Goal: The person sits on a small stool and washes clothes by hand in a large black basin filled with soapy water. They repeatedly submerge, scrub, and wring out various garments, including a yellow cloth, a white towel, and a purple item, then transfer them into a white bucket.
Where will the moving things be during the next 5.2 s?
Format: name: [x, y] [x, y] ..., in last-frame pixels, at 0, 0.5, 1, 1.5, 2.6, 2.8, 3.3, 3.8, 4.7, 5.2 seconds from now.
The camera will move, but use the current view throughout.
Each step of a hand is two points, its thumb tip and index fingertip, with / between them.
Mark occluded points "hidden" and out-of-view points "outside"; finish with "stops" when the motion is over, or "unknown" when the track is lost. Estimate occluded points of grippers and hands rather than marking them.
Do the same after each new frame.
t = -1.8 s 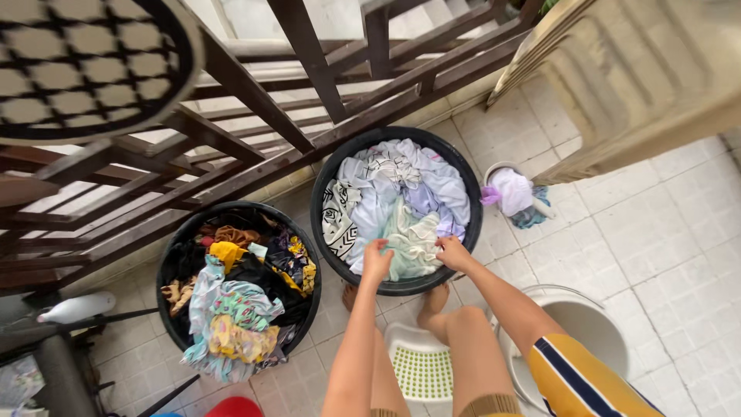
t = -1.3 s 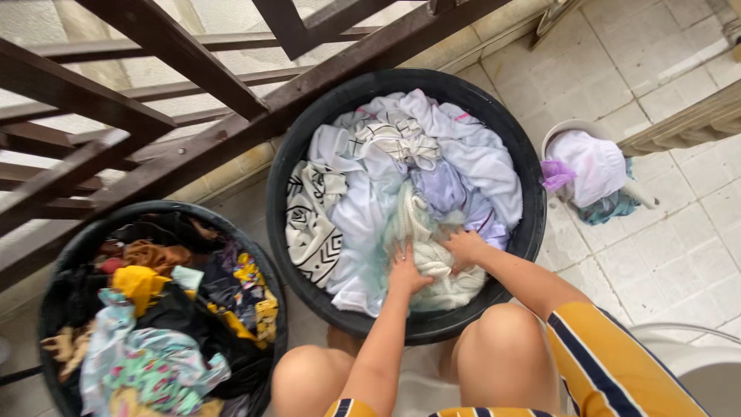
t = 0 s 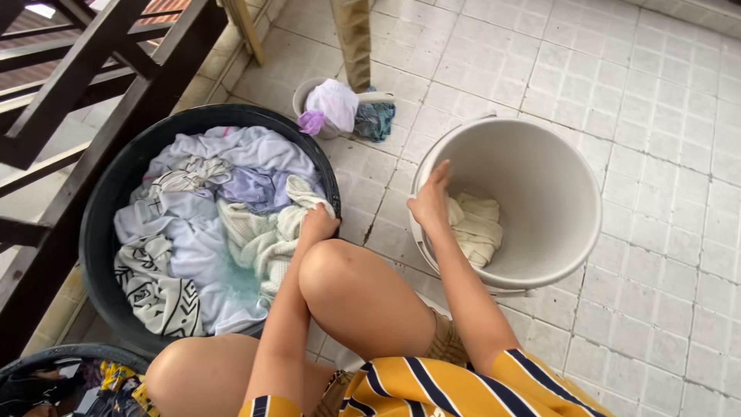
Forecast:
white plastic bucket: [509, 204] [433, 138] [426, 144] stops
cream knitted towel: [272, 237] [289, 222] [269, 249] [242, 248] [263, 253] [263, 255] [276, 230] [270, 243] [293, 218] [323, 197]
left hand: [339, 220]/[320, 206] [292, 195]/[291, 194] [225, 266]/[209, 265] [210, 232]/[200, 232] [229, 228]/[221, 231] [235, 216]/[227, 210] [244, 223]/[240, 223] [295, 220]/[248, 180] [315, 195]/[306, 184] [341, 217]/[312, 176]
right hand: [415, 196]/[447, 158] [346, 163]/[352, 123] [296, 250]/[297, 232] [217, 220]/[208, 203] [264, 220]/[239, 192] [250, 217]/[238, 215] [253, 191]/[244, 144] [237, 201]/[256, 195] [312, 245]/[290, 204] [316, 196]/[316, 185]

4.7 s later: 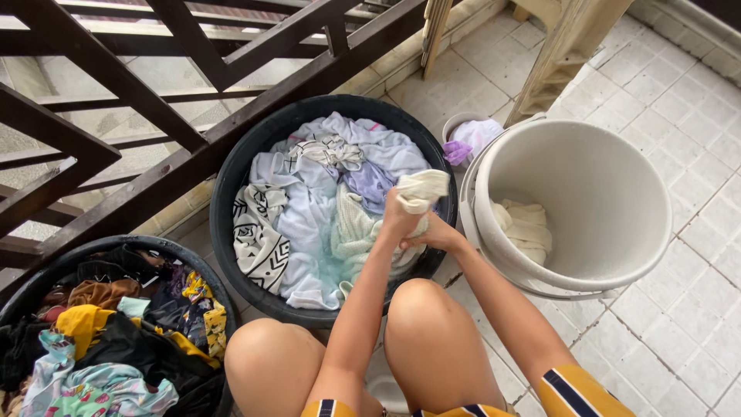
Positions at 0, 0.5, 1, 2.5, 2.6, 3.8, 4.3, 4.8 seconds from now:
cream knitted towel: [399, 214] [434, 209] [448, 211] [456, 214] [460, 211] [443, 203] [447, 196] [472, 214]
left hand: [429, 203]/[425, 191] [447, 233]/[441, 186] [453, 223]/[452, 201] [447, 226]/[438, 215] [450, 222]/[441, 212] [431, 241]/[411, 184] [453, 194]/[437, 174] [475, 222]/[480, 175]
right hand: [404, 245]/[400, 201] [422, 206]/[426, 197] [443, 195]/[450, 191] [453, 212]/[459, 203] [455, 206]/[459, 200] [428, 210]/[433, 189] [426, 237]/[437, 203] [425, 201]/[431, 183]

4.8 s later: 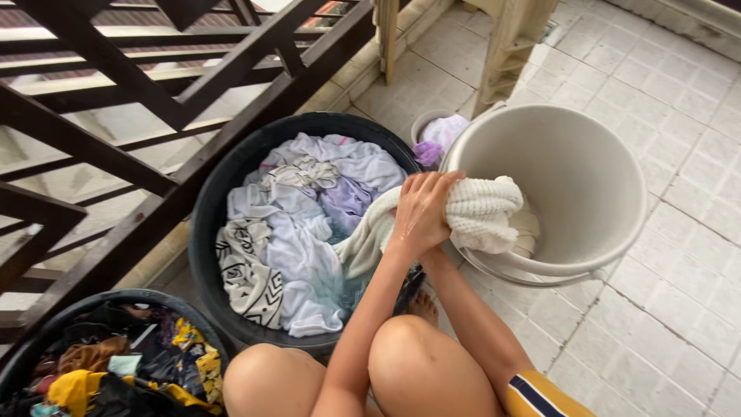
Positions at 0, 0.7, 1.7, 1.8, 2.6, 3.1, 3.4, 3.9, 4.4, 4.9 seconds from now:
cream knitted towel: [454, 211] [447, 200] [460, 196] [459, 194] [435, 195] [447, 204] [459, 218] [497, 188] [492, 206] [492, 206]
lavender garment: [347, 203] [347, 203] [347, 203] [347, 203] [347, 203] [347, 203] [347, 203] [347, 203] [358, 200] [347, 228]
left hand: [457, 219]/[453, 173] [436, 238]/[425, 208] [444, 252]/[405, 171] [434, 253]/[398, 184] [364, 207]/[347, 192] [382, 228]/[392, 226] [407, 248]/[414, 257] [454, 196]/[449, 154] [363, 246]/[362, 240] [363, 256]/[333, 222]
right hand: [407, 205]/[410, 186] [429, 208]/[430, 191] [452, 183]/[451, 177] [448, 187]/[449, 182] [450, 177]/[413, 168] [420, 211]/[409, 205] [416, 239]/[407, 233] [511, 196]/[480, 171] [387, 239]/[390, 212] [354, 226]/[348, 225]

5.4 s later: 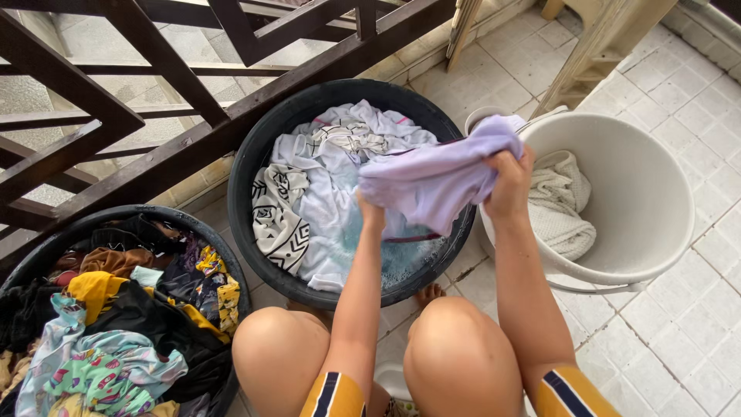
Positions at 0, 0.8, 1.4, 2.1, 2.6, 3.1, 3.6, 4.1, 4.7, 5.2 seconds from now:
lavender garment: [438, 180] [373, 204] [405, 201] [384, 230] [550, 169] [581, 235] stops
white garment: [408, 137] [408, 137] [408, 137] [408, 137] [408, 137] [408, 137] [408, 137] [408, 137] [420, 170] [410, 189]
left hand: [368, 182]/[366, 178] [348, 199]/[360, 187] [397, 194]/[381, 174] [390, 220]/[396, 223] [510, 145]/[530, 125] [502, 188]/[511, 173] [503, 178]/[510, 160] [543, 197]/[550, 189] [390, 202]/[387, 193] [403, 256]/[380, 212]
right hand: [491, 161]/[484, 158] [410, 181]/[386, 183] [426, 174]/[403, 170] [382, 241]/[386, 229] [557, 190]/[576, 196] [515, 204]/[530, 190] [517, 144]/[522, 138] [505, 228]/[507, 226] [408, 217]/[414, 195] [411, 201]/[415, 200]

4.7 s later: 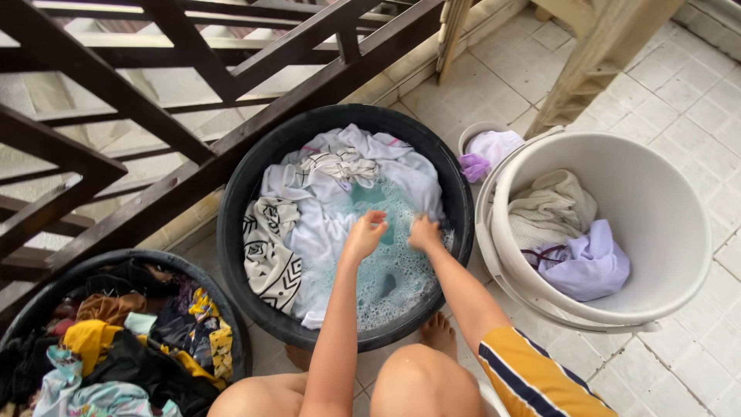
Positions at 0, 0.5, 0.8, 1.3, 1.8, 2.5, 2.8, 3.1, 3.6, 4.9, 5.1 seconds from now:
white garment: [417, 188] [398, 219] [397, 213] [375, 232] [363, 218] [362, 223] [357, 218] [357, 222] [389, 231] [343, 260] [334, 262]
left hand: [386, 224]/[383, 215] [404, 277]/[379, 233] [393, 252]/[387, 227] [342, 255]/[320, 250] [323, 217]/[329, 221] [348, 233]/[349, 226] [392, 249]/[392, 244] [385, 248]/[383, 240] [366, 231]/[355, 222] [305, 231]/[311, 235] [297, 236]/[303, 240]
right hand: [408, 235]/[414, 211] [402, 228]/[406, 227] [394, 183]/[424, 178] [394, 278]/[397, 264] [408, 218]/[404, 214] [418, 227]/[425, 226] [412, 236]/[424, 221] [422, 232]/[421, 227] [444, 186]/[426, 180] [359, 256]/[368, 235] [369, 235]/[373, 223]

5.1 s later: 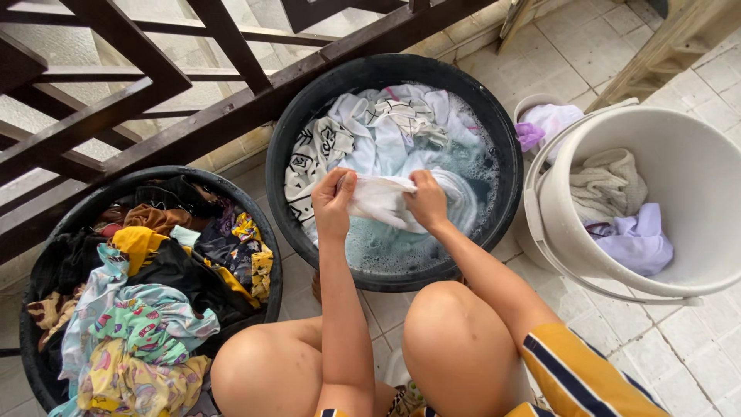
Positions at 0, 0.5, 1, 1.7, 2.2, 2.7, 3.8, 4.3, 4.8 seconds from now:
white garment: [391, 199] [380, 204] [375, 210] [392, 215] [374, 215] stops
cream cloth with black geometric pattern: [315, 162] [315, 162] [315, 162] [315, 162] [315, 162] [312, 159] [454, 146] [435, 194] [436, 163]
left hand: [351, 173]/[355, 179] [325, 178]/[330, 187] [310, 178]/[319, 182] [321, 202]/[321, 206] [338, 213]/[317, 198] [347, 197]/[339, 201] [431, 193]/[426, 174] [435, 252]/[400, 202] [397, 163]/[407, 152]
right hand: [406, 191]/[412, 181] [415, 221]/[420, 205] [476, 180]/[468, 180] [460, 183]/[464, 185] [411, 197]/[410, 187] [384, 221]/[378, 193] [497, 111]/[489, 115] [447, 178]/[438, 181] [493, 172]/[463, 180]

